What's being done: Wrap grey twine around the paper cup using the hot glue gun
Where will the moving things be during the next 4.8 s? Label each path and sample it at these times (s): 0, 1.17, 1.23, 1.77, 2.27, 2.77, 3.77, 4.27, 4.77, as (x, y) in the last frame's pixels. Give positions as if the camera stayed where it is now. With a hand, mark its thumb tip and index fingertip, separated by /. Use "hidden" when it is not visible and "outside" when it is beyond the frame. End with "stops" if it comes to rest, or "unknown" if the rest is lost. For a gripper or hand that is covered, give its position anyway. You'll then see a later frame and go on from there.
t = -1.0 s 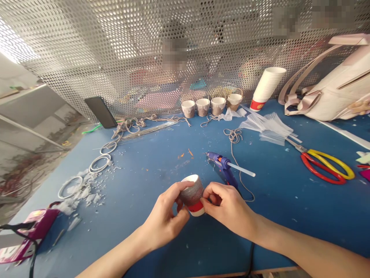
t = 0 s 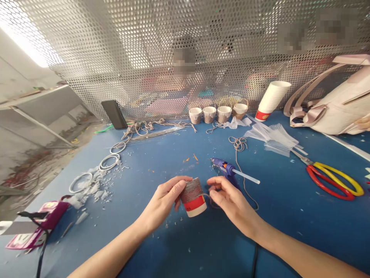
red and white paper cup partly wrapped in twine: (193, 197) (199, 189) (198, 188) (191, 183) (186, 180) (187, 181) (188, 182) stops
blue hot glue gun: (227, 170) (227, 170) (227, 170) (227, 170) (227, 170) (225, 167) (222, 204) (226, 199) (229, 200)
left hand: (185, 180)/(193, 184) (196, 204)/(201, 185) (196, 203)/(201, 185) (193, 193)/(194, 186) (186, 190)/(187, 188) (187, 191)/(188, 190) (187, 192)/(186, 193) stops
right hand: (210, 190)/(206, 185) (210, 186)/(200, 175) (210, 188)/(200, 175) (216, 201)/(206, 197) (266, 196)/(254, 189) (223, 176)/(223, 180) (219, 209)/(221, 211) (220, 203)/(225, 209) (221, 206)/(228, 211)

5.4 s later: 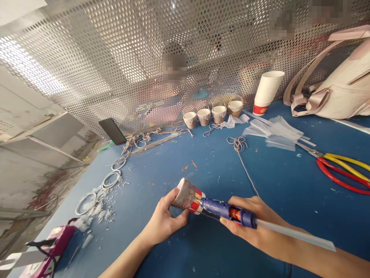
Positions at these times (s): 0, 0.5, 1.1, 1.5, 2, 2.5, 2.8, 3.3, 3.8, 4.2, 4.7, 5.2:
red and white paper cup partly wrapped in twine: (189, 197) (189, 198) (189, 197) (189, 197) (190, 201) (187, 196) (186, 197) (187, 201) (189, 206) (187, 204) (190, 208) (192, 210)
blue hot glue gun: (230, 212) (229, 211) (226, 214) (224, 220) (230, 186) (220, 175) stops
left hand: (185, 209)/(188, 205) (185, 210)/(188, 206) (187, 210)/(188, 205) (188, 208)/(189, 203) (185, 212)/(187, 207) (185, 209)/(188, 203) (184, 209)/(185, 209) (186, 216)/(185, 213) (189, 219)/(193, 219) (187, 219)/(188, 219) (191, 222)/(195, 222) (193, 222)/(196, 221)
right hand: (224, 218)/(232, 224) (225, 218)/(230, 225) (223, 218)/(230, 227) (221, 223)/(229, 228) (222, 193)/(239, 204) (216, 182)/(216, 174) (243, 196)/(253, 199) (199, 217)/(199, 191) (203, 215)/(201, 227) (201, 223)/(200, 220) (204, 216)/(204, 225) (204, 215)/(205, 224)

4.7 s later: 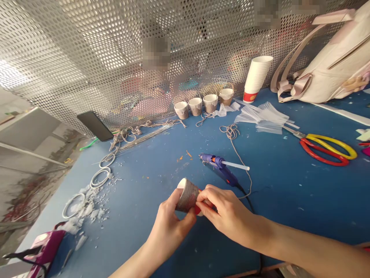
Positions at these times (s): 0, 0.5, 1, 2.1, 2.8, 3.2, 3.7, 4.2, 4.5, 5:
red and white paper cup partly wrapped in twine: (188, 196) (190, 198) (190, 200) (193, 205) (194, 204) (194, 204) (195, 208) (199, 200) (194, 196) (194, 201)
left hand: (189, 210)/(194, 209) (191, 209)/(195, 207) (193, 211)/(193, 210) (195, 209)/(192, 210) (194, 210)/(190, 210) (183, 206)/(184, 212) (185, 198)/(188, 208) (188, 198)/(194, 202) (186, 200)/(189, 201) (191, 211)/(191, 206)
right hand: (201, 201)/(202, 211) (201, 201)/(203, 209) (201, 201)/(205, 210) (202, 197)/(206, 205) (205, 193)/(207, 199) (203, 193)/(208, 199) (204, 192)/(208, 198) (204, 191)/(206, 195) (203, 190)/(203, 194) (204, 195)/(205, 201)

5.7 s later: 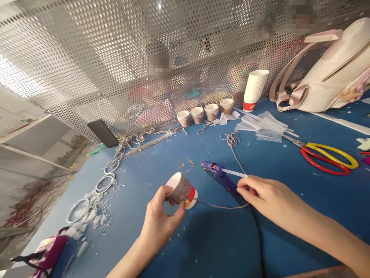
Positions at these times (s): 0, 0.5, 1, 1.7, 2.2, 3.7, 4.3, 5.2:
red and white paper cup partly wrapped in twine: (182, 191) (184, 191) (181, 187) (182, 188) (183, 190) (185, 192) (187, 194) (187, 198)
blue hot glue gun: (217, 171) (217, 168) (222, 198) (221, 206) (223, 202) (227, 184) (217, 170) (218, 171)
left hand: (178, 202)/(176, 198) (182, 202)/(179, 201) (179, 198)/(176, 196) (180, 200)/(177, 198) (180, 200)/(179, 196) (180, 202)/(178, 199) (180, 204)/(179, 200) (187, 213)/(187, 214)
right hand: (238, 188)/(241, 195) (219, 177)/(214, 177) (216, 208)/(221, 212) (219, 211)/(223, 215) (218, 207)/(225, 212) (220, 191)/(231, 207) (213, 174)/(215, 172) (201, 221)/(198, 195)

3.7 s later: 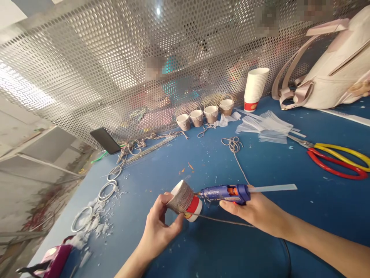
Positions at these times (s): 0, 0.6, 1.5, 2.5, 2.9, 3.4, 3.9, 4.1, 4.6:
red and white paper cup partly wrapped in twine: (185, 201) (186, 202) (187, 208) (195, 215) (195, 215) (196, 217) (197, 218) (198, 218) (199, 209)
blue hot glue gun: (227, 194) (218, 176) stops
left hand: (180, 211)/(177, 208) (180, 214)/(178, 210) (187, 224)/(186, 226) (193, 225)/(191, 223) (192, 226)/(191, 225) (192, 225)/(192, 221) (190, 223)/(188, 223) (190, 221)/(188, 224) (188, 210)/(188, 214)
right hand: (221, 201)/(233, 219) (214, 181)/(216, 178) (201, 233)/(198, 203) (207, 219)/(212, 226) (208, 217)/(213, 224) (208, 214)/(213, 222) (208, 213)/(213, 220) (207, 213)/(212, 220) (203, 204)/(211, 210)

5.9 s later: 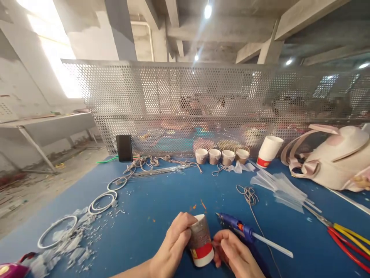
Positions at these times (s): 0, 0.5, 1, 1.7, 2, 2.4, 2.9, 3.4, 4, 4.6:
red and white paper cup partly wrapped in twine: (200, 240) (200, 245) (198, 227) (193, 206) (192, 195) (194, 195) (196, 187) (199, 189) (195, 191) (195, 191)
blue hot glue gun: (238, 228) (238, 228) (238, 228) (235, 199) (238, 192) (249, 157) (261, 115) (227, 175) (226, 204) (223, 209)
length of grey twine: (249, 197) (248, 197) (249, 194) (249, 194) (227, 242) (247, 266) outside (251, 245) stops
left hand: (189, 227)/(198, 235) (189, 241)/(200, 248) (188, 233)/(198, 230) (186, 209)/(187, 198) (187, 199)/(186, 190) (189, 199)/(190, 187) (190, 192)/(192, 180) (195, 191)/(196, 182) (194, 198)/(193, 187) (194, 197)/(195, 186)
right hand: (223, 236)/(213, 245) (225, 247)/(215, 252) (256, 277)/(243, 269) (226, 205)/(222, 207) (230, 195)/(227, 198) unknown

